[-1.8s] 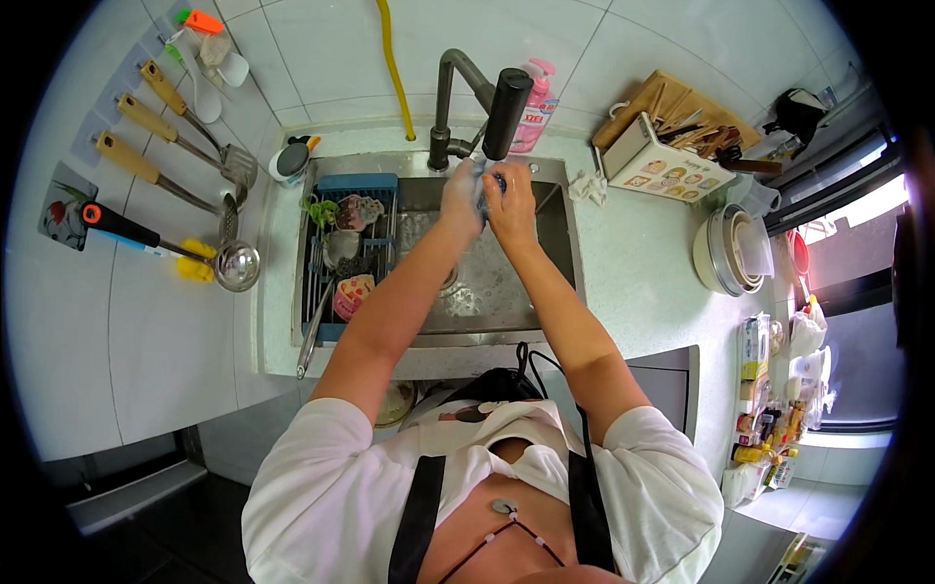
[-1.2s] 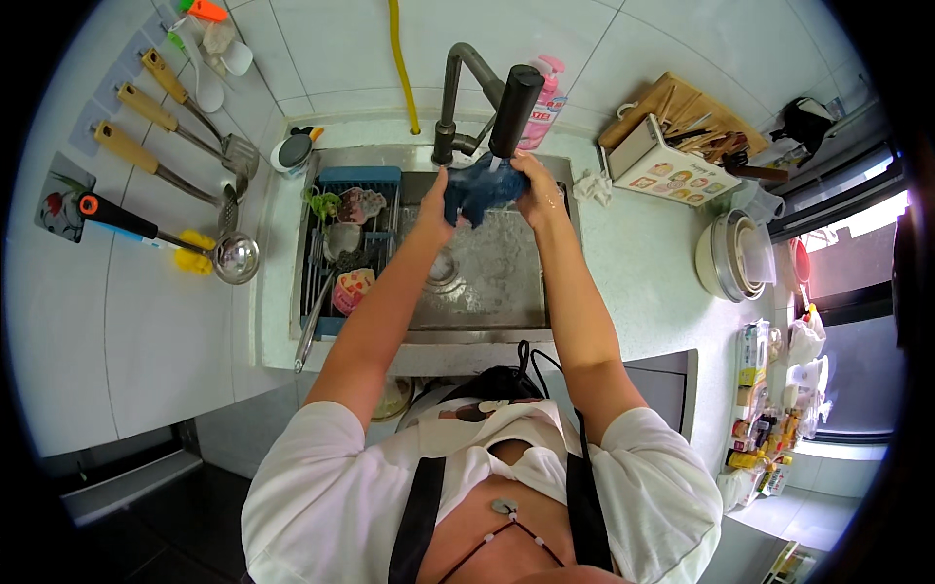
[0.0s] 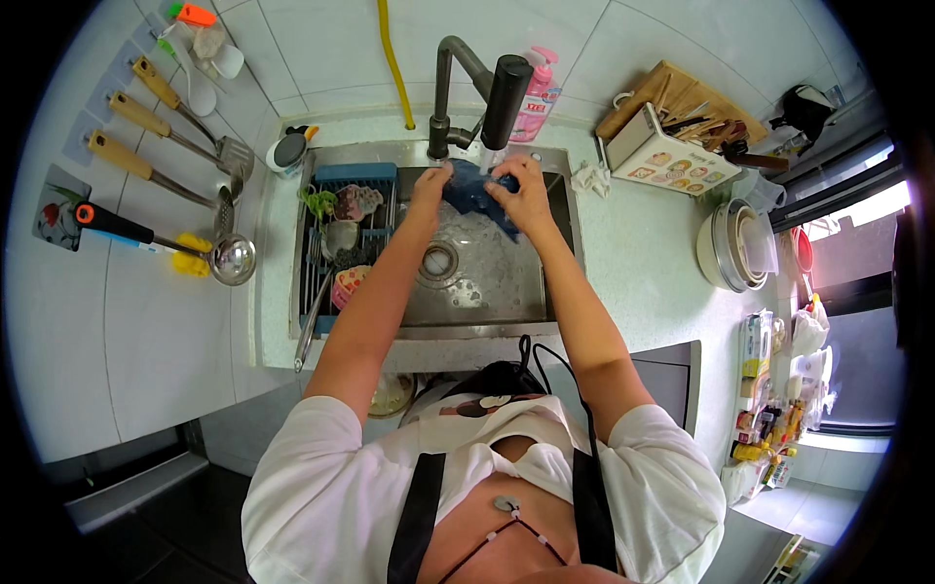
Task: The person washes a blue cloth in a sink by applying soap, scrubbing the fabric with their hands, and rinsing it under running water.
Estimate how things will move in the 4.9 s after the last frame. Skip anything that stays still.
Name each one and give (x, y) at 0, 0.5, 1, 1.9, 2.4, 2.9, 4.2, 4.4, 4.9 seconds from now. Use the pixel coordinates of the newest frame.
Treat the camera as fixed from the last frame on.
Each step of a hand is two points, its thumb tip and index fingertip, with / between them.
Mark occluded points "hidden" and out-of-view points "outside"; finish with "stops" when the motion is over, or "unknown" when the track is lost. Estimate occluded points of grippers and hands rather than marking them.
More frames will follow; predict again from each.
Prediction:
blue cloth: (476, 193) (480, 194) (475, 175) (481, 171) (484, 183) (483, 177) (505, 193) (502, 206) (449, 226)
left hand: (449, 167)/(452, 172) (458, 183)/(473, 181) (467, 145)/(476, 150) (456, 142)/(467, 146) (467, 158)/(467, 155) (466, 152)/(471, 152) (495, 155)/(488, 159) (491, 164)/(483, 165) (426, 193)/(427, 199)
right hand: (494, 186)/(500, 174) (504, 159)/(506, 149) (489, 164)/(493, 159) (484, 167)/(496, 151) (501, 155)/(501, 159) (491, 160)/(495, 158) (512, 168)/(505, 172) (505, 173)/(493, 181) (473, 126)/(480, 117)

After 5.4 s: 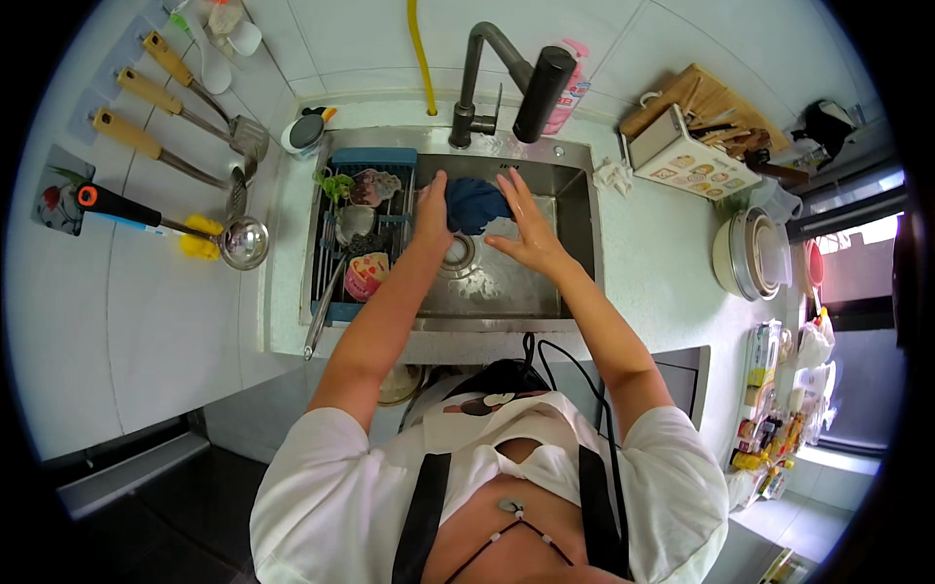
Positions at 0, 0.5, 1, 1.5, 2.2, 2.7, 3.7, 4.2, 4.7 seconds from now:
blue cloth: (473, 204) (490, 225) (497, 231) (523, 243) (534, 237) (520, 232) (511, 255) (509, 230) (480, 238)
left hand: (438, 172)/(452, 174) (474, 178)/(504, 186) (497, 260)/(500, 234) (497, 239)/(528, 221) (542, 254)/(533, 238) (510, 254)/(510, 229) (494, 230)/(504, 225) (489, 241)/(481, 205) (463, 186)/(484, 200)
right hand: (492, 231)/(505, 174) (527, 231)/(510, 204) (514, 236)/(513, 218) (526, 249)/(519, 238) (568, 252)/(564, 219) (536, 238)/(538, 226) (500, 273)/(505, 274) (518, 262)/(540, 239) (491, 282)/(497, 242)

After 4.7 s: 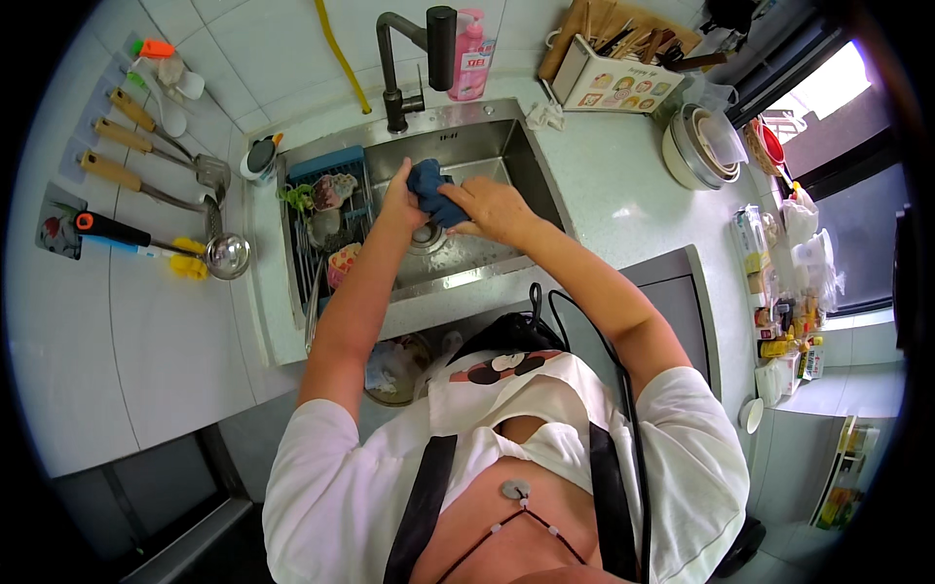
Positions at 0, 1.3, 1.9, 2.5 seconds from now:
blue cloth: (434, 194) (510, 170) (677, 367) (707, 432)
left hand: (407, 157)/(431, 165) (410, 105)/(413, 104) (659, 360)/(661, 334) (714, 392)/(708, 375)
right hand: (454, 226)/(448, 189) (584, 211)/(577, 180) (695, 380)/(700, 364) (714, 472)/(720, 461)

